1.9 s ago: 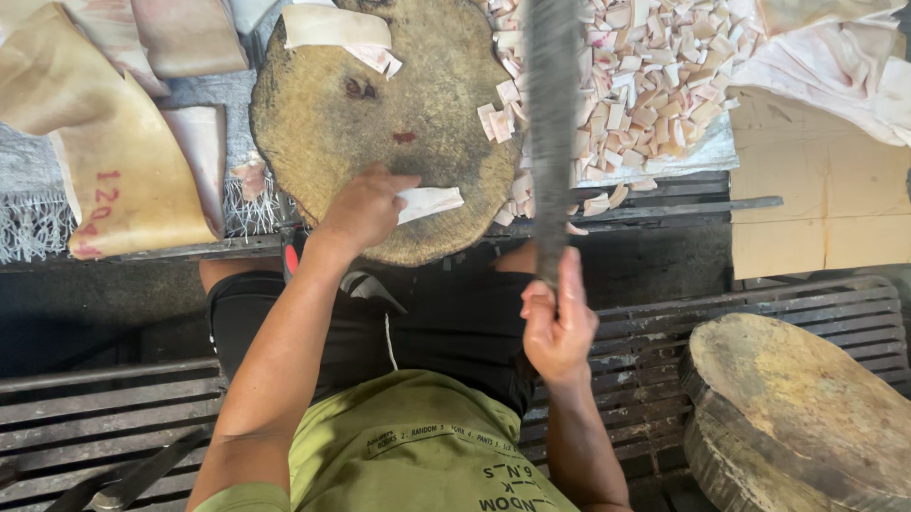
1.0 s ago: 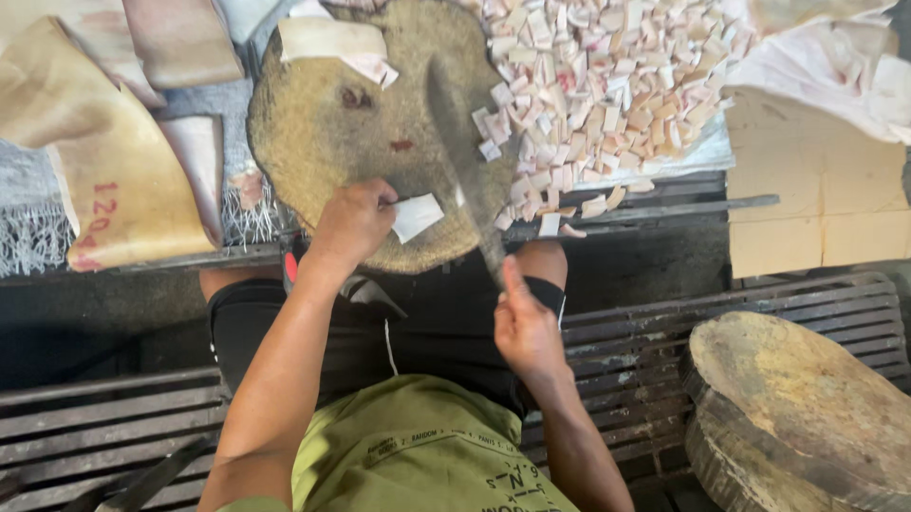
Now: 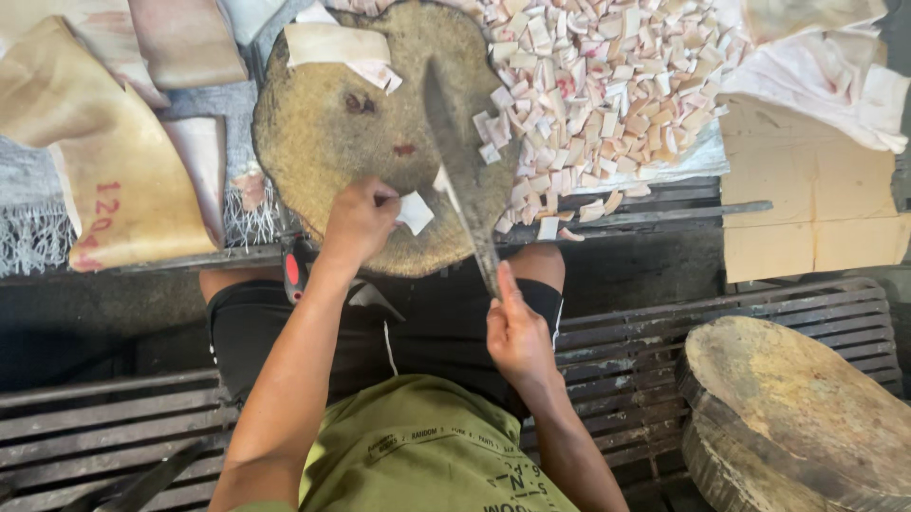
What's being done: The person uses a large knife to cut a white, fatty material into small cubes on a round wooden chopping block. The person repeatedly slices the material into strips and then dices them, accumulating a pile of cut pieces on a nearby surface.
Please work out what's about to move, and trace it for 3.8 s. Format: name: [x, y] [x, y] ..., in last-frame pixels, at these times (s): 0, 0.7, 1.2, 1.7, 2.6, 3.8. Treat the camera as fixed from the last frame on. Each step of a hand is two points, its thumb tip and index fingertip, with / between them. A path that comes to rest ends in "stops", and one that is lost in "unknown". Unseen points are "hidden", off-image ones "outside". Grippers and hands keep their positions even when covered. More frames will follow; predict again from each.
large machete knife: [461, 188] [460, 197] [457, 207] [464, 186] [488, 173] [509, 189]
strip of pork skin: [413, 213] [435, 231] [421, 229] [408, 217] hidden hidden
strip of pork skin: [337, 44] [337, 44] [337, 44] [337, 44] [337, 44] [439, 215]
left hand: [396, 203]/[393, 200] [424, 251]/[413, 240] [408, 242]/[405, 232] [384, 207]/[382, 207] [323, 152]/[314, 116] [401, 237]/[422, 213]
right hand: [497, 309]/[507, 265] [498, 315]/[506, 276] [497, 321]/[499, 280] [504, 328]/[513, 292] [543, 252]/[538, 220] [513, 292]/[531, 249]

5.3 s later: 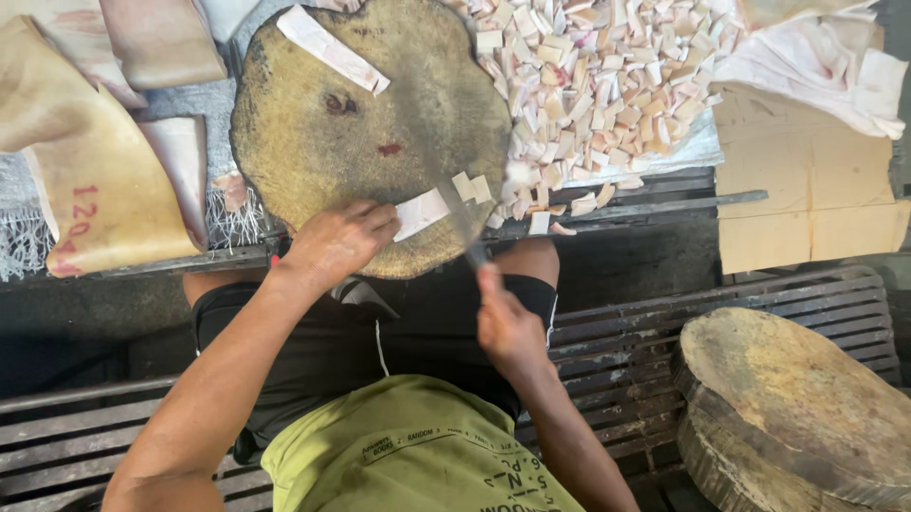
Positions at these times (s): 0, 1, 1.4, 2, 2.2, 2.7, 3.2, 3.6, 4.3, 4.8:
large machete knife: [448, 192] [420, 213] [436, 230] [487, 167] [491, 163] [505, 165] [462, 175] [544, 168] [425, 211] [417, 222]
strip of pork skin: [332, 50] [332, 50] [332, 50] [367, 89] [403, 171] [408, 220] [405, 223] [403, 220] [399, 222] [393, 227]
left hand: [372, 237]/[389, 225] [376, 236]/[387, 226] [298, 134]/[316, 107] [357, 127]/[361, 99] [391, 200]/[396, 174] [383, 257]/[382, 214] [385, 255]/[383, 230] [394, 254]/[388, 227] [399, 253]/[391, 229] [404, 268]/[392, 233]
right hand: [500, 302]/[508, 263] [490, 308]/[495, 279] [495, 327]/[496, 283] [515, 260]/[523, 223] [513, 259]/[523, 219] [511, 309]/[529, 271] [498, 313]/[511, 275] [512, 311]/[535, 280] [484, 319]/[484, 274] [479, 328]/[479, 281]

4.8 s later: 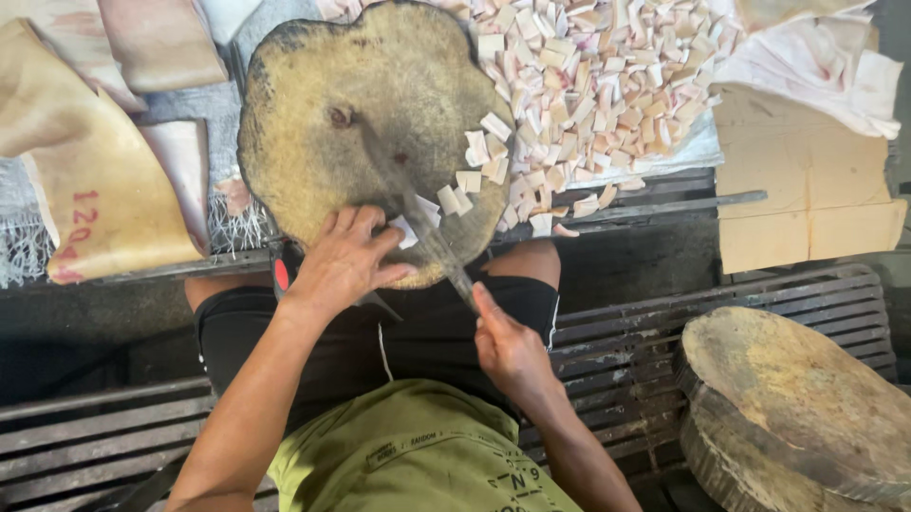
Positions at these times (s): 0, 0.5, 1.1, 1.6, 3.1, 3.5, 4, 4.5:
large machete knife: [420, 225] [462, 199] [454, 143] [413, 155] [362, 125] [537, 96] [553, 162] [531, 151]
large pork skin sheet with red stamped number: [85, 159] [85, 159] [85, 159] [85, 159] outside [440, 28] [440, 149] [438, 161]
left hand: [407, 271]/[395, 236] [428, 267]/[423, 262] [379, 189]/[374, 171] [344, 189]/[337, 167] outside outside [428, 186]/[409, 158] [417, 157]/[384, 86]
right hand: [482, 330]/[482, 284] [517, 287]/[517, 247] [472, 201]/[479, 163] [417, 231]/[400, 213] [368, 221]/[367, 214] [499, 187]/[499, 177] [516, 227]/[518, 220] [489, 218]/[491, 214]

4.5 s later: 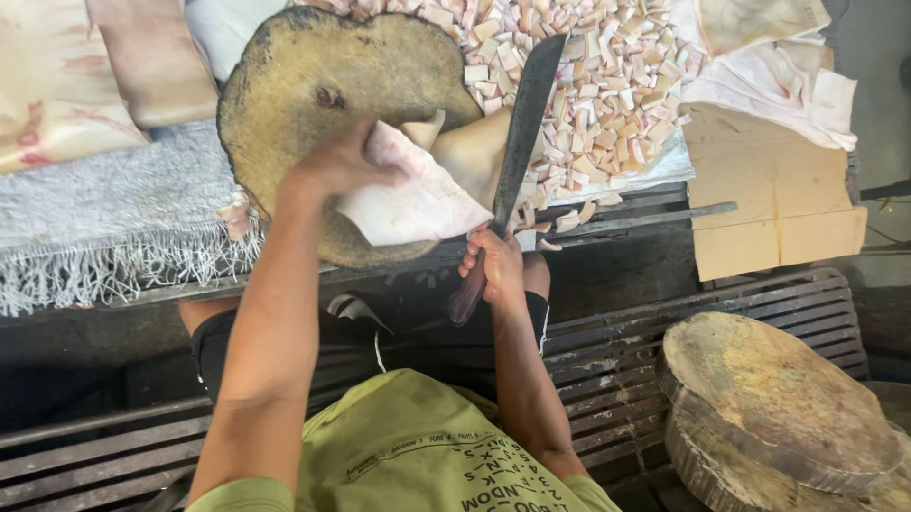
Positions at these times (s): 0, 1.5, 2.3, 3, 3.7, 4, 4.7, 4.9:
large machete knife: [514, 171] [642, 67] [555, 137] [497, 169] [423, 189] [445, 171] [416, 195] [415, 189]
large pork skin sheet with red stamped number: [427, 182] [428, 135] [503, 88] [432, 123] [437, 157] [440, 151] [425, 159] [436, 151]
left hand: [407, 180]/[374, 114] [406, 118]/[357, 92] [513, 66]/[507, 36] [292, 155]/[282, 149] [334, 225]/[308, 198] [338, 225]/[312, 197] [341, 239]/[322, 212] [349, 258]/[333, 241]
right hand: [476, 234]/[478, 230] [569, 99]/[589, 90] [532, 210]/[531, 190] [500, 253]/[496, 253] [471, 286]/[475, 249] [491, 282]/[502, 239] [470, 292]/[468, 250] [458, 283]/[462, 239]

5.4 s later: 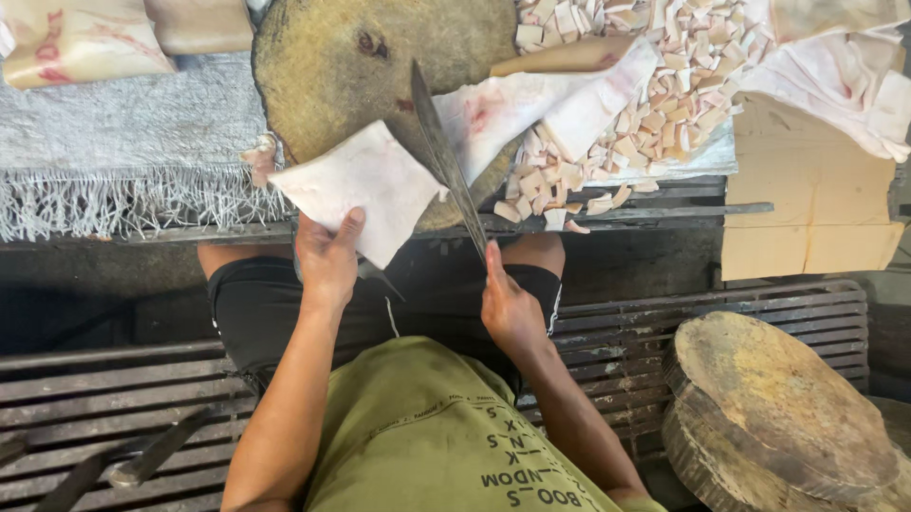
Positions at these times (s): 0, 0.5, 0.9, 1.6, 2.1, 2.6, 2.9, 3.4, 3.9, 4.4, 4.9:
large machete knife: [451, 171] [492, 148] [447, 156] [456, 163] [475, 155] [437, 163] [650, 145] [483, 158] [434, 166] [681, 182] [446, 155]
square piece of white pork skin: [362, 191] [418, 154] [404, 171] [400, 170] [404, 178] [402, 183] [407, 180] [407, 182] [409, 180] [416, 177] [417, 190]
left hand: [360, 205]/[338, 183] [401, 171]/[383, 141] [397, 179]/[366, 157] [392, 169]/[371, 144] [404, 158]/[398, 136] [371, 167]/[363, 150] [370, 168]/[364, 152] [383, 157]/[375, 140] [375, 158]/[372, 147] [377, 159]/[373, 147] [410, 163]/[400, 145]
right hand: [493, 289]/[497, 242] [505, 263]/[525, 220] [482, 272]/[495, 226] [486, 275]/[498, 228] [497, 262]/[510, 222] [475, 276]/[479, 230] [563, 290]/[613, 266] [498, 271]/[516, 228] [478, 279]/[481, 235] [534, 292]/[573, 269] [484, 263]/[490, 221]

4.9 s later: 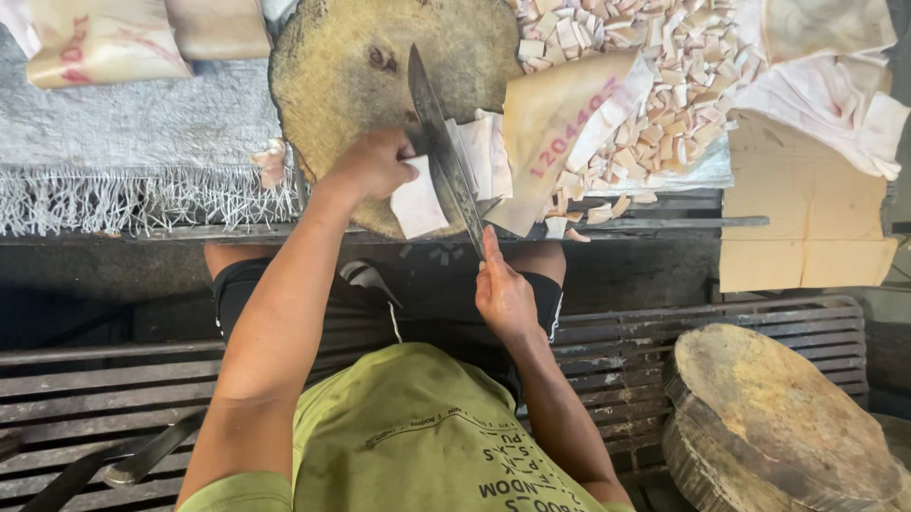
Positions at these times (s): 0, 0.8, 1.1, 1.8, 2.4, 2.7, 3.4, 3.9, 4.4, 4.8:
large machete knife: [450, 164] [658, 140] [429, 180] [489, 148] [511, 133] [420, 175] [483, 163] [521, 187] [417, 220] [450, 174]
square piece of white pork skin: [421, 196] [410, 181] hidden hidden hidden hidden hidden hidden hidden hidden
short strip of pork skin: hidden hidden hidden [428, 137] [428, 137] [428, 137] [428, 137] [429, 145] [351, 63] [412, 187]
left hand: [414, 170]/[405, 152] [335, 155]/[339, 145] [361, 179]/[383, 155] [377, 216]/[374, 182] [382, 207]/[380, 185] [383, 213]/[381, 189] [383, 159]/[393, 138] [426, 130]/[425, 111] [347, 60]/[344, 44] [387, 222]/[397, 200]
right hand: [485, 269]/[492, 228] [543, 287]/[589, 260] [472, 283]/[478, 238] [504, 271]/[522, 229] [511, 281]/[535, 244] [467, 289]/[473, 243] [499, 284]/[514, 238] [516, 276]/[535, 235] [473, 312]/[473, 271] [485, 272]/[492, 231]

